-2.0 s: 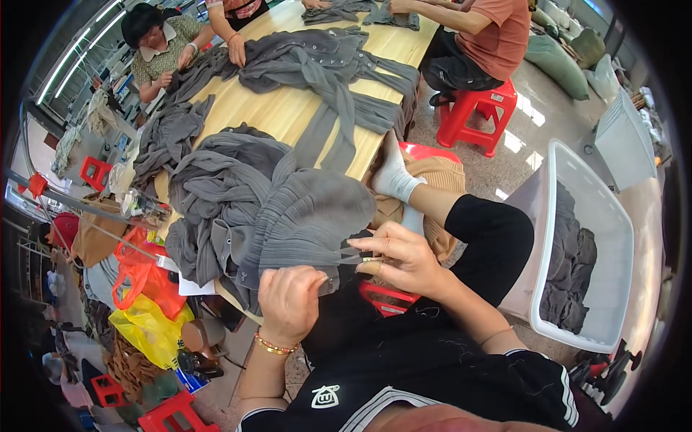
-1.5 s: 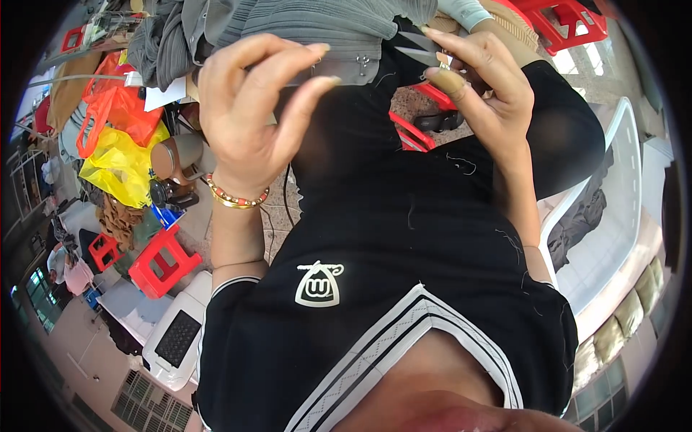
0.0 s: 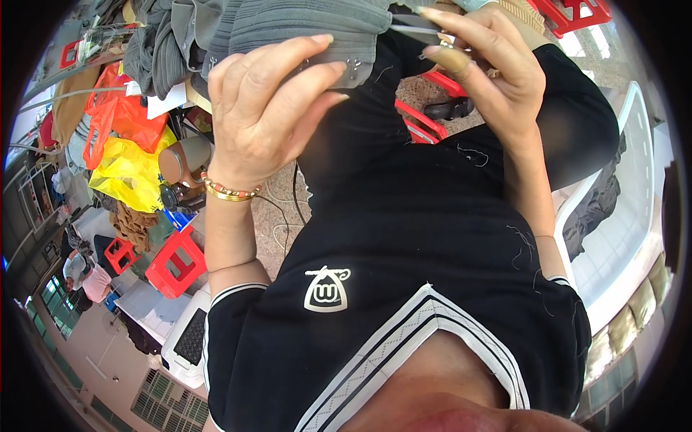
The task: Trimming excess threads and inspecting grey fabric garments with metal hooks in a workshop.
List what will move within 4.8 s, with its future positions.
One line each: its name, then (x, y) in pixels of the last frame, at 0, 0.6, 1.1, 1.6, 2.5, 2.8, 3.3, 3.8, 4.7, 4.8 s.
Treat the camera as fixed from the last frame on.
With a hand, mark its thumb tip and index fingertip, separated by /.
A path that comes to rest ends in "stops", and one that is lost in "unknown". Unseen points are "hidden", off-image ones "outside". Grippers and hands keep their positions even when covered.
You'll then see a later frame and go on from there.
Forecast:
thread snips: (435, 35) (477, 12) (481, 3) (473, 15) (473, 28) outside (564, 18) hidden hidden hidden
grey ribbed garment with hooks: (314, 27) outside outside outside (403, 26) (417, 7) (405, 26) outside outside outside
left hand: (328, 91)/(329, 72) (316, 56)/(335, 37) outside unknown
right hand: (425, 63)/(426, 2) (464, 38)/outside (462, 31)/outside (463, 44)/outside (473, 60)/(466, 8) (482, 20)/outside (507, 14)/(498, 1) (574, 2)/outside unknown

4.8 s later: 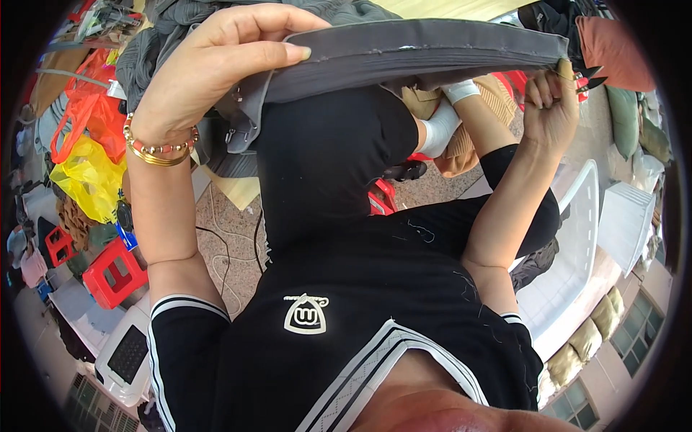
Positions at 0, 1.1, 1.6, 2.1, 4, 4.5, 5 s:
thread snips: (584, 80) hidden (584, 13) outside hidden hidden (606, 162)
grey ribbed garment with hooks: (400, 52) (379, 35) (368, 43) (383, 36) hidden (628, 198) hidden
left hand: (301, 48)/(325, 37) (272, 41)/(293, 24) (263, 135)/(255, 116) (270, 133)/(270, 100) unknown

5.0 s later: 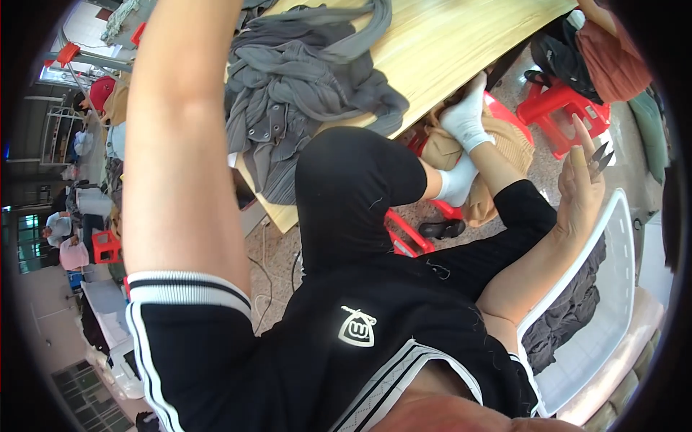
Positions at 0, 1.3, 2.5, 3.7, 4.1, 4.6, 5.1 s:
thread snips: (598, 161) (403, 64) hidden (390, 151) (388, 143) (493, 56) (492, 36)
grey ribbed garment with hooks: (303, 70) (321, 65) (325, 66) (336, 71) (326, 65) (389, 66) (375, 29)
left hand: outside outside (147, 298)/(146, 288) unknown
right hand: (575, 142)/(575, 123) (367, 78)/(372, 49) (339, 77)/(344, 120) (364, 154)/(360, 178) (365, 156)/(372, 175) (466, 43)/(445, 65) (454, 24)/(455, 42)

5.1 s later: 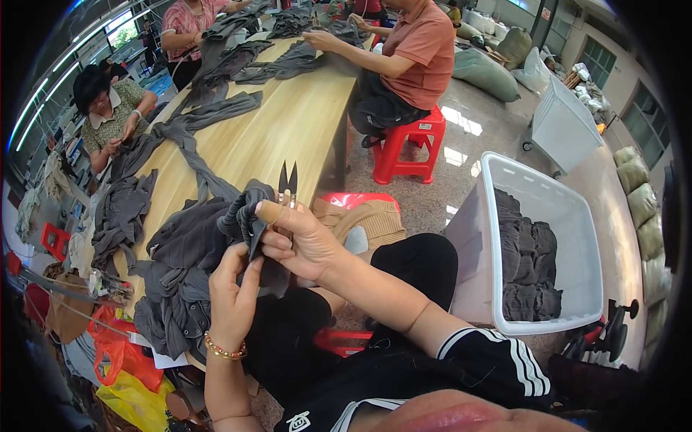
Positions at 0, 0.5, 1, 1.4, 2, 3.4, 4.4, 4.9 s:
thread snips: (288, 189) (299, 211) (297, 236) (266, 283) (266, 274) (298, 309) (270, 321) (256, 339)
grey ribbed garment with hooks: (222, 227) (221, 244) (213, 254) (208, 267) (206, 274) (252, 329) (253, 329) (246, 331)
left hand: (256, 263)/(255, 252) (236, 285)/(222, 274) (199, 309)/(197, 298) (185, 320)/(181, 308) (191, 327)/(188, 319) (246, 348)/(236, 346) (245, 350)/(241, 346) (237, 353)/(234, 346)
right hand: (261, 202)/(269, 213) (273, 219)/(278, 225) (278, 253)/(270, 216) (261, 301)/(244, 285) (268, 281)/(258, 276) (293, 321)/(274, 303) (288, 325)/(259, 316) (270, 339)/(246, 332)

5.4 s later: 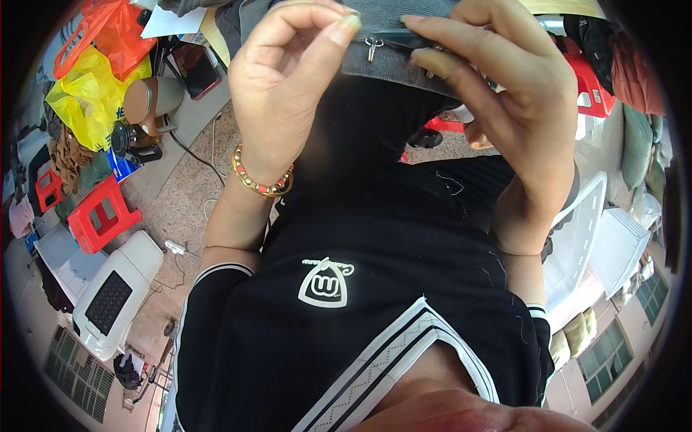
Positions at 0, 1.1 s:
thread snips: (411, 40) (476, 73)
grey ribbed garment with hooks: (389, 27) (416, 35)
left hand: (326, 34)/(333, 22) (373, 49)/(372, 33)
right hand: (437, 65)/(437, 20) (466, 95)/(479, 54)

